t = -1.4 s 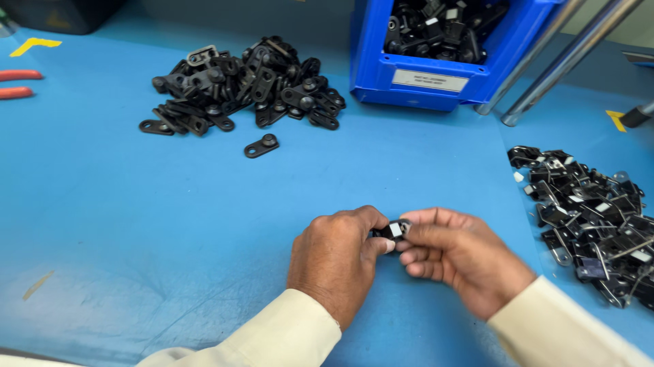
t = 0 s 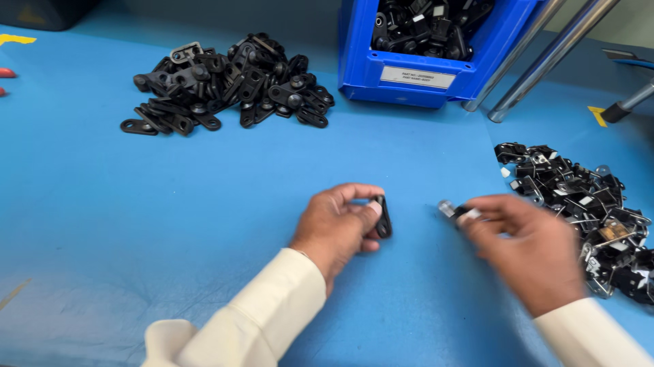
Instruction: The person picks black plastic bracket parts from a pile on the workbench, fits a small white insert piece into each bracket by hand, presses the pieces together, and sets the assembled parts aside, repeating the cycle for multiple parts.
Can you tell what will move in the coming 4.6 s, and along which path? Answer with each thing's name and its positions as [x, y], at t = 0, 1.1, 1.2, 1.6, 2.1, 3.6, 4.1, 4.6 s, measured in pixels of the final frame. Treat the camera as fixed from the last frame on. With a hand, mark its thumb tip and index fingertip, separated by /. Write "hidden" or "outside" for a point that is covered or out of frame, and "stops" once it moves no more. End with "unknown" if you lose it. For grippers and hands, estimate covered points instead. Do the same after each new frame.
black oblong plastic cover: [382, 216] [370, 237] [372, 237] [359, 239] [359, 232] hidden [363, 222] [370, 221]
metal bracket with black and white insert: [460, 214] [415, 210] [404, 210] [374, 232] [371, 228] [375, 217] [369, 219] [374, 217]
left hand: [376, 204]/[381, 194] [353, 236]/[358, 231] [350, 230]/[356, 231] [352, 234]/[348, 231] [351, 226]/[347, 235] [356, 228]/[352, 204] [364, 236]/[352, 214] [367, 242]/[358, 216]
right hand: [479, 221]/[480, 204] [404, 216]/[414, 202] [396, 221]/[403, 198] [370, 244]/[377, 216] [368, 239]/[372, 213] [370, 224]/[368, 213] [376, 217]/[373, 212] [371, 217]/[374, 211]

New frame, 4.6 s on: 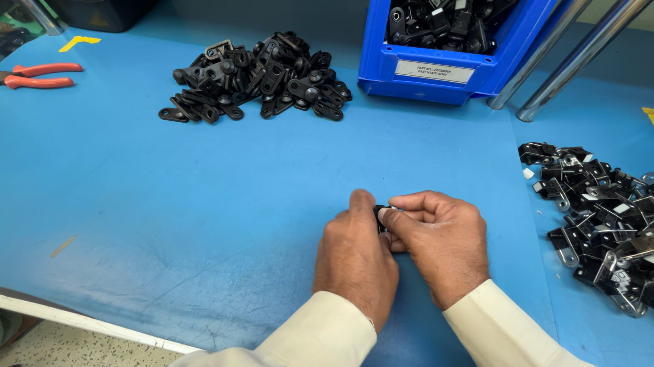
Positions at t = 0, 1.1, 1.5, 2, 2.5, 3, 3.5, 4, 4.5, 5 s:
black oblong plastic cover: [379, 215] [381, 229] [381, 225] [376, 228] [374, 221] [378, 212] [382, 215] [401, 230] [404, 215] [400, 215]
metal bracket with black and white insert: [387, 213] [382, 221] [383, 219] [376, 221] [370, 217] [377, 209] [381, 213] [391, 213] [403, 214] hidden
left hand: [377, 237]/[371, 211] [380, 232]/[380, 209] [385, 233]/[380, 206] [377, 234]/[376, 209] [373, 226]/[365, 202] [373, 222]/[362, 197] [386, 224]/[361, 199] [398, 218]/[395, 227] [401, 204]/[395, 213] [407, 224]/[396, 206]
right hand: [384, 213]/[388, 208] [398, 226]/[400, 227] [390, 233]/[389, 247] [390, 230]/[383, 243] [387, 238]/[390, 228] [397, 223]/[385, 229] [400, 224]/[393, 234] [412, 227]/[405, 235] [424, 231]/[431, 211] [432, 219]/[423, 213]

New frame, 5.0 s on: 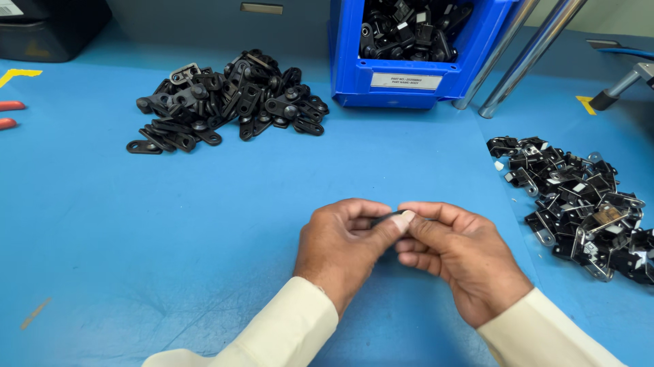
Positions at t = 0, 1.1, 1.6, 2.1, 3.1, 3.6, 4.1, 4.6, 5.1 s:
black oblong plastic cover: hidden hidden hidden hidden [356, 228] [370, 243] stops
metal bracket with black and white insert: hidden hidden hidden hidden [430, 223] [416, 239] [379, 234] stops
black oblong plastic cover: hidden hidden hidden [342, 200] [354, 205] stops
left hand: [399, 227]/[383, 210] [296, 226]/[296, 212] [225, 124]/[218, 93] [332, 212]/[333, 195] [339, 222]/[341, 213] [360, 235]/[352, 228] [358, 237]/[357, 243] [366, 243]/[353, 250] [363, 241]/[361, 238]
right hand: [418, 218]/[408, 212] [437, 158]/[439, 147] [432, 231]/[426, 218] [464, 240]/[458, 225] [443, 223]/[444, 208] [413, 251]/[419, 229] [379, 245]/[384, 219] [379, 248]/[382, 220] [379, 243]/[381, 224]

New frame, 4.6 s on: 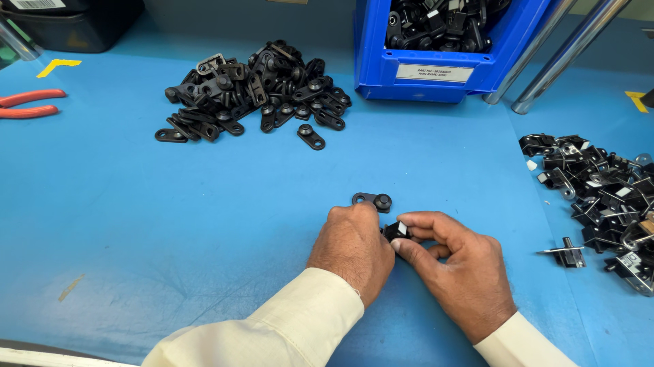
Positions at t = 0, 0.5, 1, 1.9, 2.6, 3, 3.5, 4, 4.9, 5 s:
black oblong plastic cover: [384, 236] [388, 240] [391, 243] [379, 222] [369, 226] [393, 245] [388, 245] [389, 234] [374, 214] [380, 220]
metal bracket with black and white insert: [398, 232] [399, 232] [403, 225] [389, 220] [375, 223] [390, 233] [387, 237] [390, 228] [368, 212] [376, 219]
left hand: [383, 240]/[370, 246] [380, 238]/[378, 234] [390, 226]/[383, 216] [384, 237]/[367, 217] [379, 239]/[365, 212] [399, 244]/[387, 222] [390, 245]/[384, 222] [395, 237]/[383, 216] [385, 219]/[361, 208] [390, 224]/[362, 213]
right hand: [397, 246]/[401, 217] [397, 240]/[400, 222] [399, 229]/[397, 223] [394, 220]/[393, 218] [392, 214]/[392, 216] [401, 228]/[404, 241] [404, 243]/[407, 242] [403, 231]/[396, 243] [398, 242]/[390, 233] [402, 240]/[394, 238]

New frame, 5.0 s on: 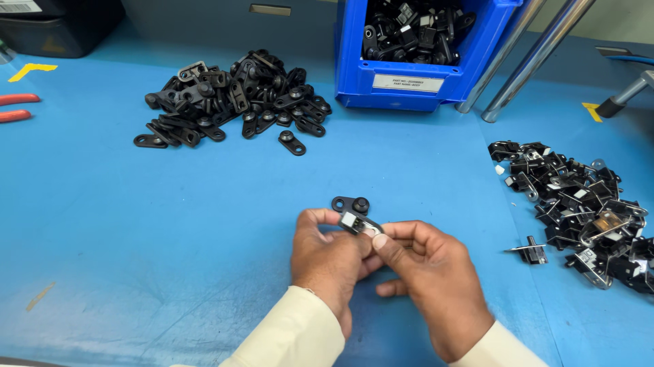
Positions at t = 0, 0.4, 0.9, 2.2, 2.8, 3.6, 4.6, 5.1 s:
black oblong plastic cover: [361, 224] [376, 230] [374, 230] hidden hidden hidden hidden hidden
metal bracket with black and white insert: [357, 223] [377, 231] [373, 236] hidden hidden hidden hidden hidden
black oblong plastic cover: [350, 205] [350, 205] [350, 205] [350, 205] [361, 207] [371, 232] hidden hidden
metal bracket with black and white insert: [531, 251] [531, 251] [531, 251] [531, 251] [531, 251] [426, 232] [378, 229] [367, 230]
left hand: [370, 227]/[343, 218] [370, 227]/[368, 226] [380, 232]/[362, 220] [350, 264]/[350, 246] [363, 215]/[371, 188] [356, 218]/[356, 223] [365, 243]/[352, 245] [355, 236]/[346, 236]
right hand: [382, 243]/[375, 241] [399, 224]/[391, 239] [398, 242]/[387, 244] [456, 47]/[458, 44] [560, 247]/[568, 251] [422, 244]/[430, 223] [378, 241]/[386, 218] [372, 246]/[367, 222]

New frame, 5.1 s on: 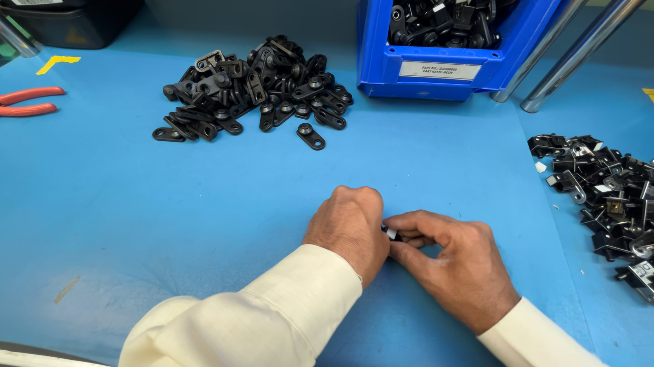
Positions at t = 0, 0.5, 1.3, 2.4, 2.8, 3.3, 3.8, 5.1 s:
black oblong plastic cover: hidden hidden hidden [381, 226] [404, 240] [398, 236] [401, 230] [392, 224]
metal bracket with black and white insert: [390, 233] [394, 219] [395, 216] [388, 223] [402, 232] [400, 231] [405, 225] [396, 225]
left hand: [376, 234]/[366, 233] [380, 229]/[378, 228] [374, 226]/[371, 201] [390, 233]/[377, 207] [408, 240]/[399, 214] [393, 239]/[388, 218] [400, 235]/[398, 210] [391, 212]/[385, 216]
right hand: [394, 245]/[389, 219] [395, 229]/[397, 210] [390, 224]/[393, 211] [412, 208]/[410, 209] [412, 220]/[416, 236] [412, 230]/[415, 237] [416, 236]/[409, 247] [423, 225]/[410, 234]

